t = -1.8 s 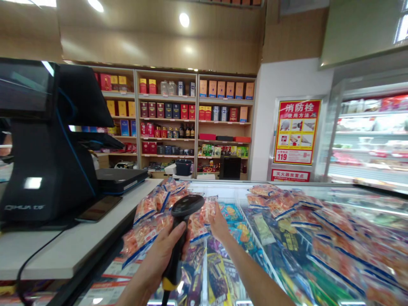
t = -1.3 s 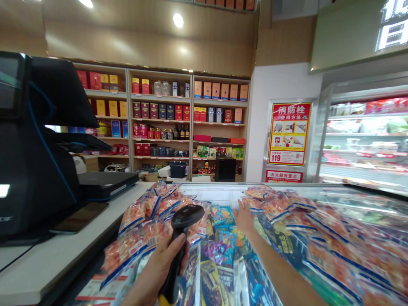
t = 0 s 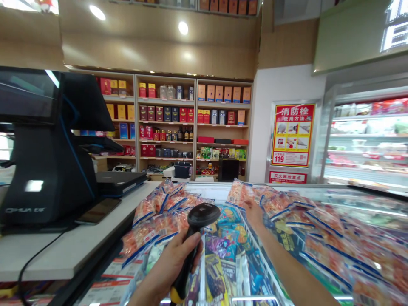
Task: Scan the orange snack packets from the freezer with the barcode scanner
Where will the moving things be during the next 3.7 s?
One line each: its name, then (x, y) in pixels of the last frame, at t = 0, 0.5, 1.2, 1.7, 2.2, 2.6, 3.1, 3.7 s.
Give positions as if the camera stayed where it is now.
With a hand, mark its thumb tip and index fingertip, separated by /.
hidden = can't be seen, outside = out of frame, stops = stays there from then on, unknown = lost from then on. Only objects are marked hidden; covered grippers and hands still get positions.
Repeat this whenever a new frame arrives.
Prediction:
black barcode scanner: (196, 235) (196, 238) (189, 230) (201, 225) (200, 225) (199, 223) (197, 234) (197, 238)
orange snack packet: (239, 195) (237, 195) (213, 207) (217, 208) stops
orange snack packet: hidden hidden (250, 198) (250, 198) (250, 198) (247, 199) (243, 198) (236, 197)
left hand: (201, 232)/(201, 246) (202, 236)/(202, 250) (194, 228)/(195, 240) (205, 223)/(205, 239) (204, 224)/(203, 237) (202, 223)/(202, 235) (202, 230)/(202, 243) (202, 236)/(200, 249)
right hand: (245, 203)/(244, 204) (244, 204)/(243, 204) (223, 210)/(221, 211) (260, 205)/(261, 201) (261, 205)/(259, 202) (255, 208)/(253, 209) unknown

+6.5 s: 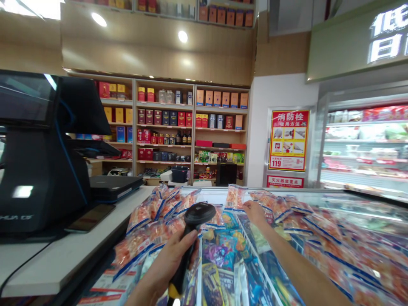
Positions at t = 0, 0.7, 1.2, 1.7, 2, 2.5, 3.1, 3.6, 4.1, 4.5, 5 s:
black barcode scanner: (192, 234) (182, 229) (210, 236) (222, 240) (216, 238) (222, 252) (209, 260) (159, 250) (160, 258) (244, 250) (353, 262)
orange snack packet: (236, 198) (213, 200) (210, 202) stops
orange snack packet: hidden hidden (325, 262) (325, 262) (303, 240) (267, 233) (247, 213) (207, 225) (186, 245) (181, 268) (181, 268)
left hand: (198, 231)/(197, 244) (188, 226)/(188, 239) (215, 233)/(214, 247) (228, 236)/(227, 248) (224, 237)/(223, 250) (228, 249)/(228, 266) (214, 258)/(213, 275) (167, 250)/(168, 262) (167, 256)/(168, 266) (244, 244)/(244, 238) (307, 255)/(296, 249)
right hand: (244, 206)/(243, 206) (222, 201)/(224, 195) (256, 210)/(255, 204) (318, 228)/(311, 217) (290, 229)/(278, 216) (272, 232)/(276, 235) (254, 217)/(253, 218) (221, 226)/(219, 228) (190, 248)/(189, 244) (251, 244)/(239, 240) (355, 252)/(338, 248)

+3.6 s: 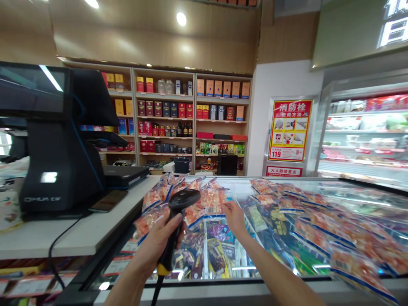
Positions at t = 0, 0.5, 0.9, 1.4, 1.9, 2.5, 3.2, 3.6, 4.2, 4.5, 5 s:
black barcode scanner: (177, 217) (178, 222) (244, 221) (334, 228) (284, 222) (265, 216) (261, 201) (263, 204) (251, 199) (229, 199) (212, 200)
orange snack packet: (212, 203) (195, 220) (191, 237) (191, 237) (191, 237) (191, 237) (191, 237) hidden hidden hidden hidden
orange snack packet: hidden hidden hidden (294, 214) (243, 195) (220, 194) (213, 194) (205, 191) (203, 198) (203, 198) hidden
left hand: (184, 216)/(185, 225) (185, 220)/(185, 228) (245, 216)/(244, 212) (297, 227)/(288, 223) (241, 203)/(240, 203) (215, 198)/(214, 197) (226, 215)/(229, 199) (215, 205)/(215, 197) (232, 195)/(230, 188) (232, 192)/(235, 198) (216, 204)/(215, 207)
right hand: (224, 205)/(223, 206) (198, 222)/(197, 220) (250, 216)/(240, 214) (335, 220)/(323, 219) (285, 216)/(273, 219) (263, 206)/(256, 212) (261, 194)/(257, 197) (263, 196)/(258, 198) (250, 192)/(246, 194) (231, 191)/(223, 194) (264, 193)/(264, 201)

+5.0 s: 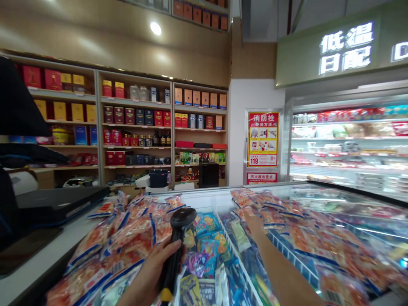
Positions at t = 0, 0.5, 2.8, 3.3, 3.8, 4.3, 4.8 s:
black barcode scanner: (178, 238) (172, 241) (178, 260) (172, 266) (150, 261) (140, 262) (178, 257)
orange snack packet: (247, 212) (232, 204) hidden hidden hidden hidden hidden
orange snack packet: hidden hidden (242, 229) (224, 210) (203, 217) (177, 225) (181, 216)
orange snack packet: (341, 287) (341, 287) (341, 287) (341, 287) (341, 287) (341, 287) (343, 297)
left hand: (182, 244)/(182, 248) (178, 237)/(177, 244) (181, 253)/(182, 266) (175, 263)/(176, 272) (157, 255)/(158, 267) (149, 254)/(149, 265) (184, 254)/(185, 261)
right hand: (245, 210)/(245, 219) (236, 209)/(236, 212) (248, 222)/(251, 226) (232, 212)/(233, 213) unknown

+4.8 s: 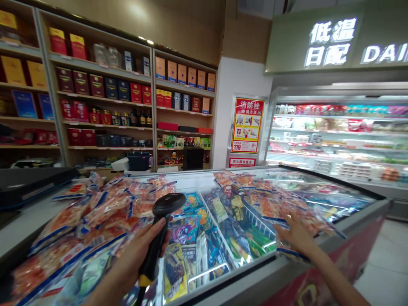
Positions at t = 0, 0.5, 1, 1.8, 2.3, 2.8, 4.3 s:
black barcode scanner: (161, 225) (163, 225) (159, 232) (141, 229) (141, 225) (156, 223) (166, 209)
orange snack packet: (290, 242) (255, 224) (215, 203) (197, 189) (185, 194) (187, 193) hidden
orange snack packet: hidden hidden hidden (227, 193) (227, 193) (225, 192) (184, 192)
left hand: (167, 222)/(168, 228) (168, 221)/(168, 229) (164, 228)/(165, 236) (144, 224)/(148, 232) (147, 220)/(148, 231) (161, 218)/(162, 229) (172, 200)/(173, 209)

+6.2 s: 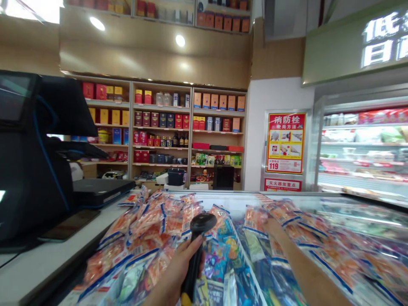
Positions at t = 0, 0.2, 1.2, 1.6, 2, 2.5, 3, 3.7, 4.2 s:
black barcode scanner: (198, 242) (203, 246) (143, 248) (143, 255) (193, 255) (195, 249) (201, 252) (187, 238) (226, 234)
orange snack packet: hidden (257, 207) (195, 210) (187, 212) (187, 212) (187, 212) (187, 212) hidden hidden
orange snack packet: (279, 247) (279, 247) (279, 247) (279, 247) (289, 255) (260, 215) (250, 209) (215, 222) hidden
left hand: (201, 236)/(203, 248) (208, 242)/(207, 253) (151, 242)/(150, 254) (151, 250)/(150, 262) (198, 253)/(197, 267) (202, 246)/(201, 258) (206, 249)/(205, 261) (192, 232)/(192, 244) (231, 229)/(230, 240)

